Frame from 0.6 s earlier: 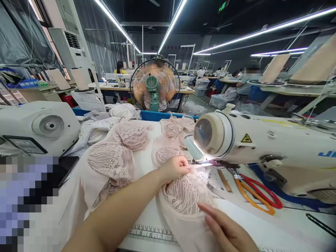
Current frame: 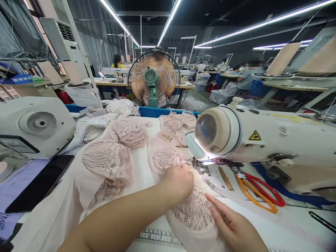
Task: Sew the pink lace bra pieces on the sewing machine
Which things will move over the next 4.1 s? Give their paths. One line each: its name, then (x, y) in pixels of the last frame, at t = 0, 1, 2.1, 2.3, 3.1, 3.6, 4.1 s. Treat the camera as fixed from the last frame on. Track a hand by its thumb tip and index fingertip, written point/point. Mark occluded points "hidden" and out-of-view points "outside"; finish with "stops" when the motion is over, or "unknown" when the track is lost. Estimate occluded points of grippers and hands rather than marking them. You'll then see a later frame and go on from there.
pink lace bra piece: (181, 193) (183, 188) (185, 172) (186, 172) (184, 165) (181, 156) (181, 154)
left hand: (184, 186)/(187, 178) (200, 181)/(193, 174) (198, 215)/(187, 171) (193, 215)/(186, 170) (188, 192)/(183, 165) (187, 193)/(183, 160) (183, 176)/(180, 150)
right hand: (212, 208)/(203, 196) (214, 196)/(202, 189) (208, 191)/(199, 180) (215, 199)/(200, 191) (210, 189)/(197, 177) (209, 189)/(198, 177) (207, 189)/(199, 180)

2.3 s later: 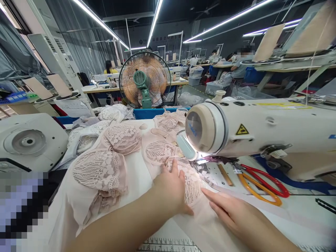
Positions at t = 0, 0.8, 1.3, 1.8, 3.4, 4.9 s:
pink lace bra piece: (183, 174) (180, 166) (177, 157) (177, 154) (170, 147) (165, 141)
left hand: (193, 220)/(183, 171) (186, 195)/(179, 166) (185, 196)/(179, 161) (180, 178)/(175, 151) (195, 196)/(191, 181) (198, 202)/(193, 189)
right hand: (214, 199)/(200, 192) (209, 188)/(196, 176) (209, 188)/(197, 177) (206, 188)/(198, 180) unknown

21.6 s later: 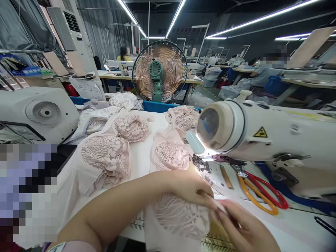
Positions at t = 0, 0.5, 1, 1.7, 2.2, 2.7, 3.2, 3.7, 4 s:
pink lace bra piece: (172, 172) (175, 188) (178, 190) (179, 187) (178, 187) (179, 185) (179, 183) (179, 182) (183, 174)
left hand: (216, 208)/(208, 203) (182, 177)/(185, 169) (182, 178)/(187, 175) (196, 176)/(190, 172) (198, 177)/(191, 173) (199, 177)/(190, 169) (195, 178)/(188, 170) (192, 175)/(187, 169) (197, 200)/(185, 163)
right hand: (215, 206)/(215, 217) (199, 202)/(195, 209) (204, 201)/(196, 189) (205, 195)/(199, 185) (206, 192)/(197, 181) (205, 190)/(196, 180) (204, 187)/(197, 178) (207, 189)/(197, 183) (208, 189)/(199, 183)

